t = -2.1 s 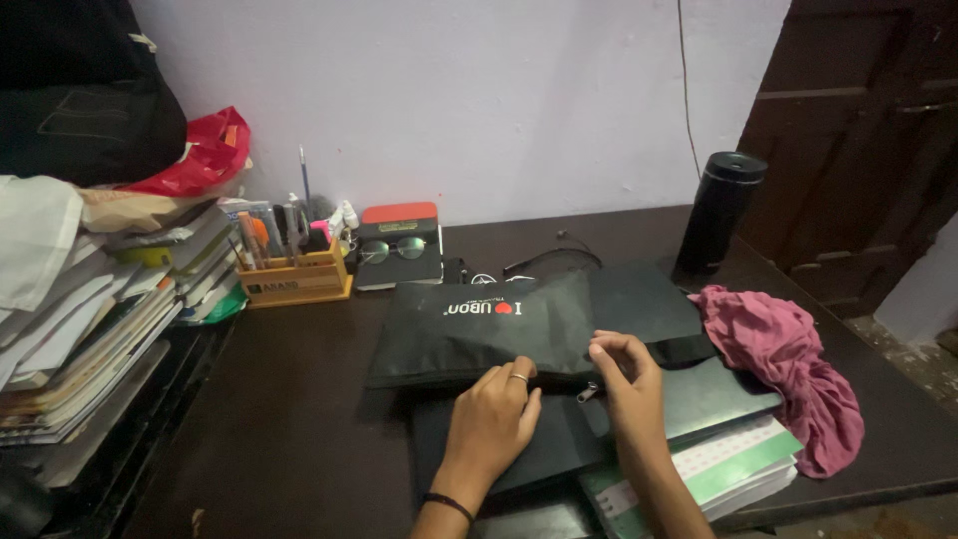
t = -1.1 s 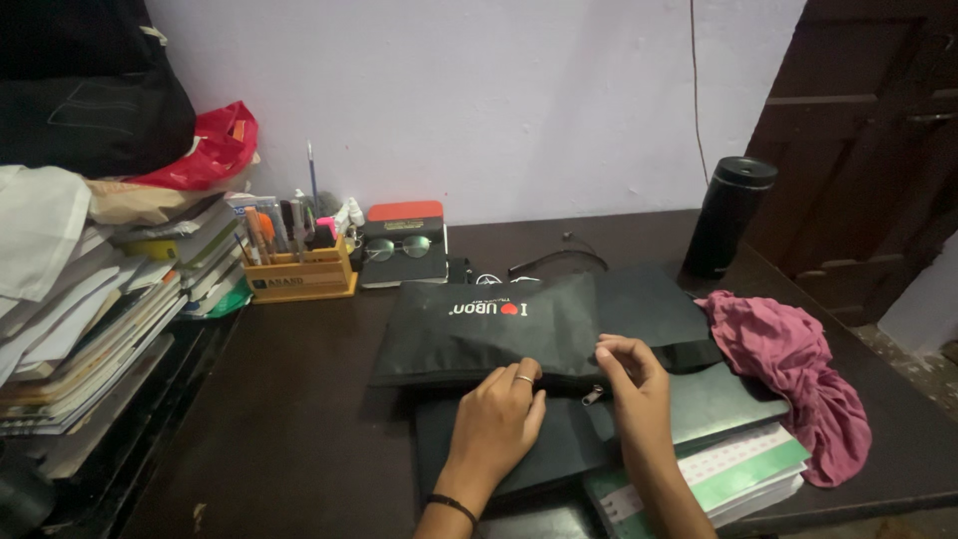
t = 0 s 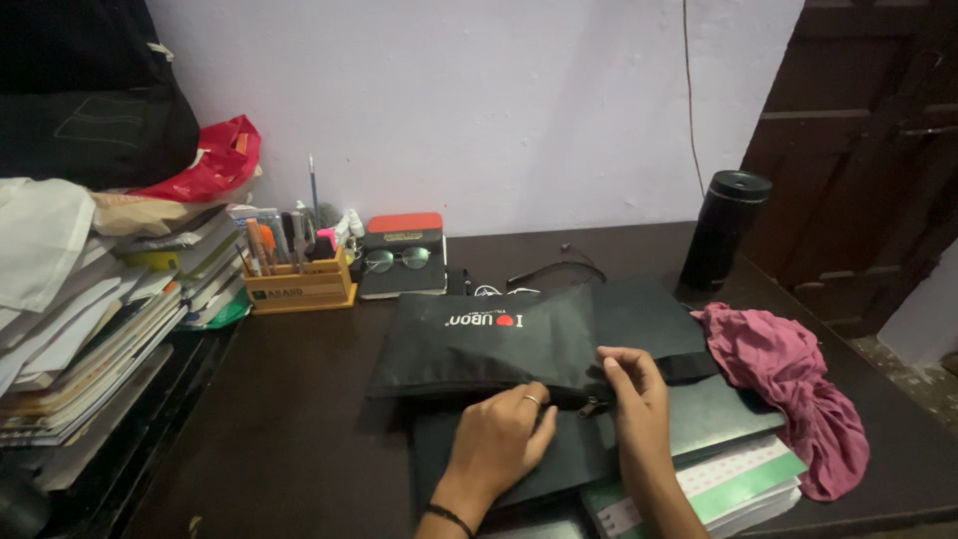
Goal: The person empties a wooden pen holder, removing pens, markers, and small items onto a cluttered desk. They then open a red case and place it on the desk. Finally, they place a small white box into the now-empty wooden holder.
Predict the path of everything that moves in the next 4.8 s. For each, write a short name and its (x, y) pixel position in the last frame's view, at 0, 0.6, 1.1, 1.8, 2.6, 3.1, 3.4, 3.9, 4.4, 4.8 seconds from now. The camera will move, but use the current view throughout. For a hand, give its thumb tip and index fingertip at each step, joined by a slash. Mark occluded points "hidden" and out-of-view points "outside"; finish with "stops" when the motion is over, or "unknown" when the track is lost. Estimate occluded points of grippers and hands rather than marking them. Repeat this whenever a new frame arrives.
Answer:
black UBON zip pouch: (488, 344) (459, 348) (447, 346) (455, 346) (430, 361) (473, 375) (485, 376) (456, 369) (444, 363) (406, 368)
black laptop charger with cable: hidden hidden hidden hidden hidden hidden hidden hidden (461, 378) (562, 276)
left hand: (553, 410)/(539, 405) (580, 414)/(550, 410) (568, 396)/(559, 387) (545, 387)/(533, 392) (312, 401)/(302, 408) (413, 380)/(426, 343) (438, 360)/(437, 337) (449, 353)/(448, 344) (393, 350)/(400, 337) (375, 421)/(378, 381)
right hand: (611, 360)/(602, 353) (595, 368)/(588, 366) (587, 369)/(583, 362) (559, 393)/(556, 378) (573, 378)/(572, 373) (592, 371)/(611, 356) (504, 418)/(497, 366) (503, 380)/(475, 355) (493, 398)/(476, 341) (572, 251)/(531, 255)

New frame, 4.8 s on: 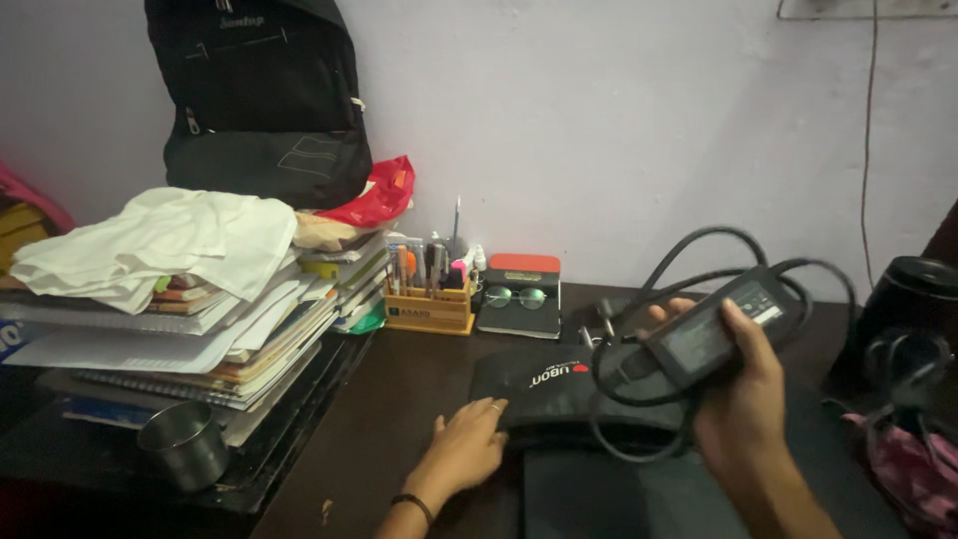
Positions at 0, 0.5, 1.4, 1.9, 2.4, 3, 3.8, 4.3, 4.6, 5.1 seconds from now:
black laptop charger with cable: (716, 332) (578, 386) (512, 402) (508, 399) (517, 403) (546, 405) (551, 406) (545, 408) (535, 413) (495, 420)
left hand: (499, 432)/(506, 397) (565, 377)/(542, 344) (481, 392)/(489, 364) (589, 375)/(577, 403) (597, 392)/(589, 387) (575, 415)/(594, 385) (571, 415)/(558, 392) (570, 375)/(534, 347) (598, 432)/(573, 420) (367, 357)/(366, 361)
right hand: (731, 309)/(682, 306) (571, 372)/(593, 354) (579, 388)/(592, 366) (595, 388)/(600, 383) (621, 374)/(615, 382) (640, 369)/(623, 380) (617, 380)/(595, 382) (591, 413)/(580, 379) (615, 383)/(600, 396) (684, 369)/(656, 373)

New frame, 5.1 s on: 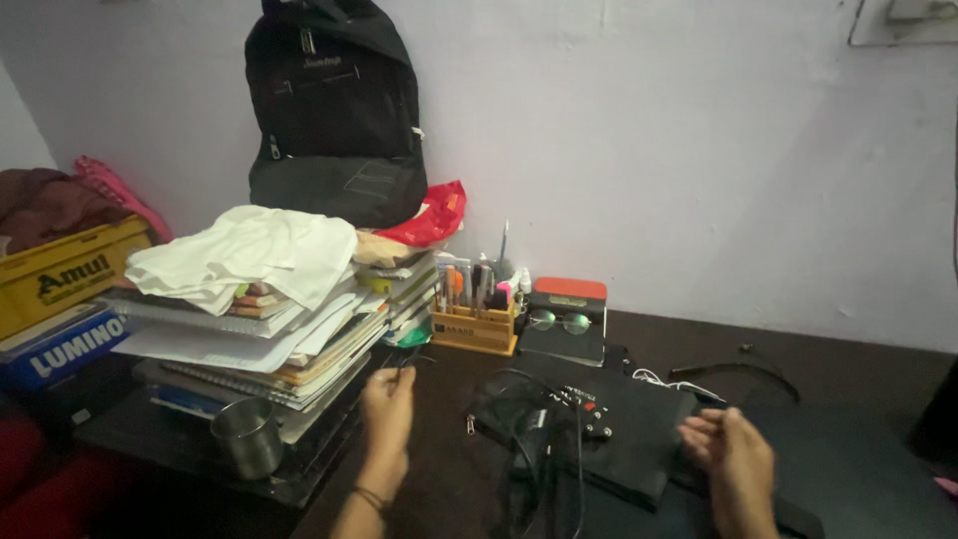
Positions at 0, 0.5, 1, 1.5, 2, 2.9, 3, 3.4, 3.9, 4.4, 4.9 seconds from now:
black UBON zip pouch: (596, 419) (596, 419) (554, 419) (516, 421) (469, 417) (457, 417) stops
black laptop charger with cable: (533, 446) (529, 444) (476, 432) (409, 413) (384, 382) stops
black laptop: (793, 482) (793, 482) (793, 482) (793, 482) (793, 482) (793, 482) (793, 482) (733, 344) (711, 364) (682, 358) (682, 358)
left hand: (414, 373)/(412, 377) (568, 452)/(558, 401) (488, 460)/(472, 406) (439, 413)/(443, 396) (531, 415)/(525, 394) (556, 423)/(551, 422) (587, 431)/(577, 427) (640, 420)/(605, 399) (612, 412)/(600, 389) (587, 398)/(592, 402) (506, 345)/(515, 338)
right hand: (734, 409)/(703, 412) (610, 477)/(609, 443) (523, 483)/(512, 461) (530, 456)/(557, 408) (530, 479)/(527, 468) (741, 449)/(745, 414) (815, 478)/(827, 441) (852, 536)/(857, 482) (835, 519)/(837, 468) (740, 414)/(741, 383) (560, 319)/(562, 307)

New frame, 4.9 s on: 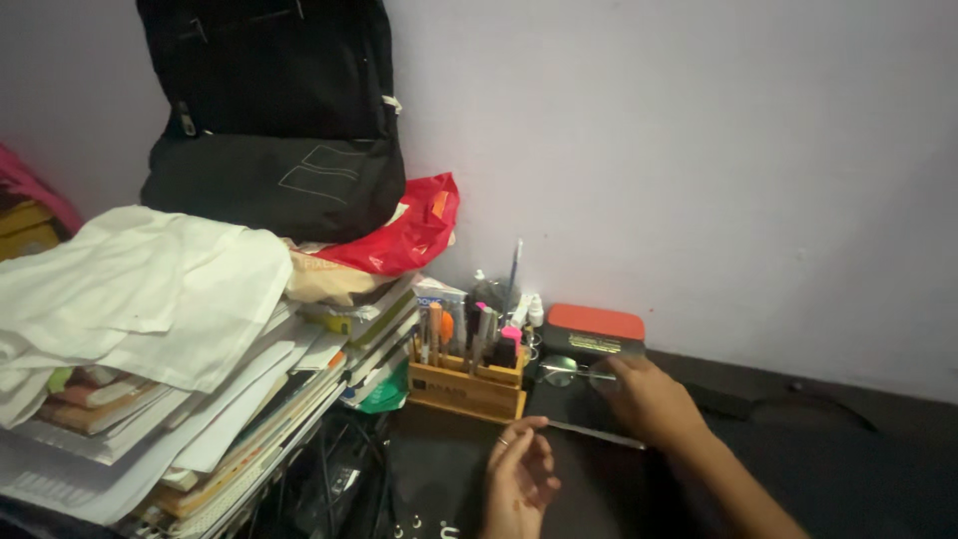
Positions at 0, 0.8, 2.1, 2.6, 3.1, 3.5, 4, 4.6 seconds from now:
metal-framed glasses: (579, 373) (623, 438) hidden (619, 498) stops
black glasses case: (593, 346) (593, 346) (571, 435) (587, 435) (611, 382) (604, 393) (597, 383) (585, 392)
blue-armed glasses with yellow cloth: hidden hidden hidden hidden (611, 411) (599, 404) (599, 393) (600, 376)
left hand: (527, 432)/(538, 419) (505, 428)/(533, 424) (554, 424)/(526, 409) (567, 439)/(529, 395) (551, 438)/(522, 411) (559, 442)/(538, 418) (567, 448)/(560, 435) (555, 436)/(576, 447)
right hand: (604, 391)/(604, 370) (636, 471)/(612, 453) (583, 455)/(567, 413) (596, 436)/(585, 400) (598, 397)/(616, 355) (605, 396)/(624, 344) (606, 380)/(606, 356) (606, 376)/(605, 349)

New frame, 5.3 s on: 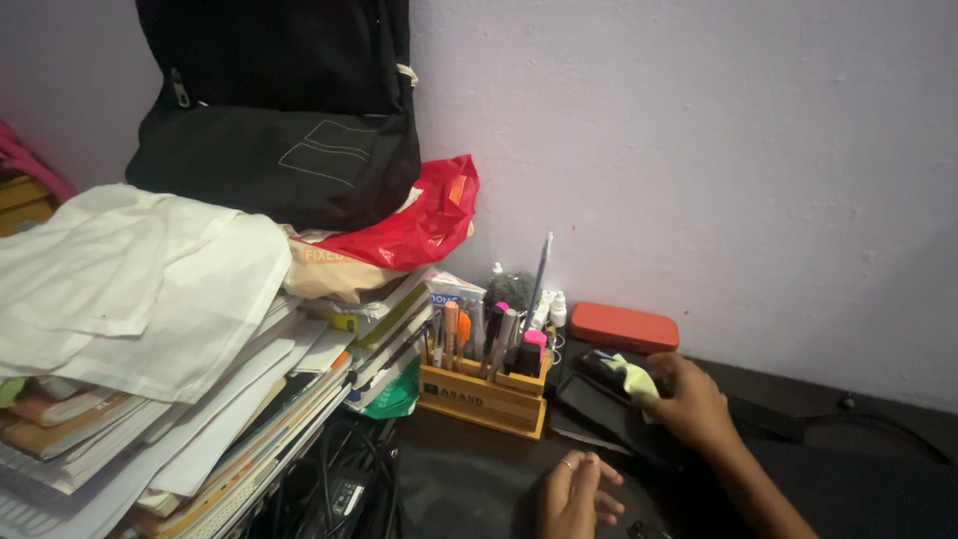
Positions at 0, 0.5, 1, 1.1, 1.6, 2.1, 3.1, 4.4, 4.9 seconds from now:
black laptop: (853, 500) (853, 500) (853, 500) (853, 500) (853, 500) (853, 500) outside outside outside
blue-armed glasses with yellow cloth: (632, 379) (616, 428) (623, 438) (623, 438) (623, 438) (635, 436) outside stops
red glasses case: (624, 326) (624, 326) (617, 321) (620, 325) (644, 315) outside outside outside outside
left hand: (591, 455)/(608, 474) (575, 446)/(599, 467) (567, 460)/(572, 446) (570, 468)/(579, 448) (607, 474)/(595, 421) (616, 441)/(617, 414) outside outside outside
right hand: (640, 398)/(657, 363) (621, 426)/(628, 409) (626, 331)/(632, 307) (621, 349)/(623, 304) (640, 343)/(662, 300) (866, 532)/(815, 514) outside outside outside

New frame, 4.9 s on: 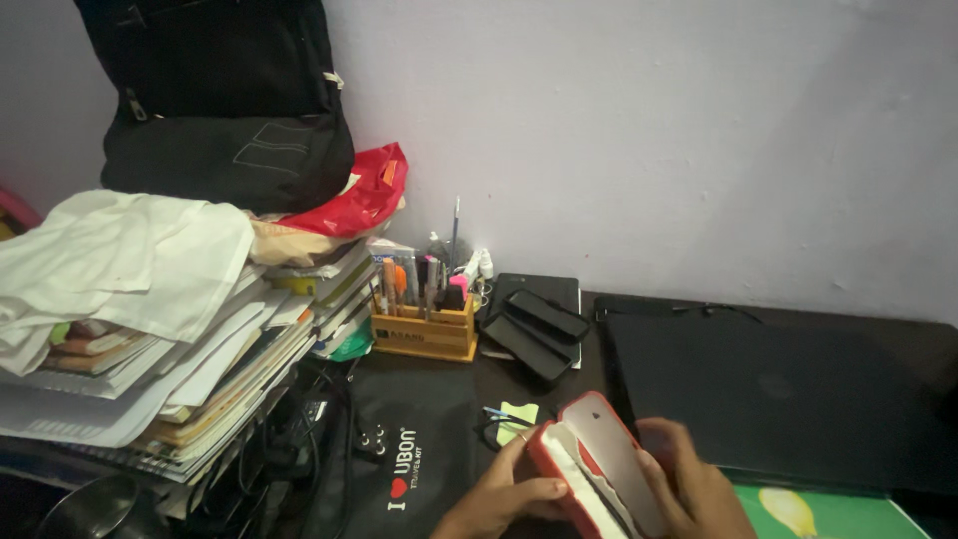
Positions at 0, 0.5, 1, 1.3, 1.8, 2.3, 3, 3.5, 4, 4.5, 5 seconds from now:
black glasses case: (536, 334) (536, 334) (536, 334) (536, 334) (536, 334) (536, 334) (542, 335) (520, 336) (527, 323) (527, 310) (527, 310)
red glasses case: (596, 467) (595, 464) (534, 411) (501, 396) (559, 426) (570, 343) (590, 299) stops
dark glasses with white cloth: (587, 479) (588, 464) (628, 429) (586, 463) (627, 478) (627, 478) hidden hidden hidden hidden hidden
left hand: (556, 487)/(553, 432) (563, 478)/(562, 422) (496, 407)/(479, 382) (457, 400)/(458, 381) (506, 413)/(516, 392) (498, 399)/(484, 387) (530, 402)/(514, 407) (514, 397)/(502, 398) (506, 398)/(498, 392) (503, 401)/(499, 397) (500, 407)/(510, 405)
right hand: (647, 453)/(643, 434) (597, 505)/(608, 478) (659, 465)/(658, 462) (622, 500)/(623, 486) (593, 465)/(619, 402) (567, 367)/(589, 327) (553, 317)/(561, 293) (515, 351)/(522, 321) (525, 346)/(527, 303) (448, 319)/(472, 279) (440, 342)/(460, 303)

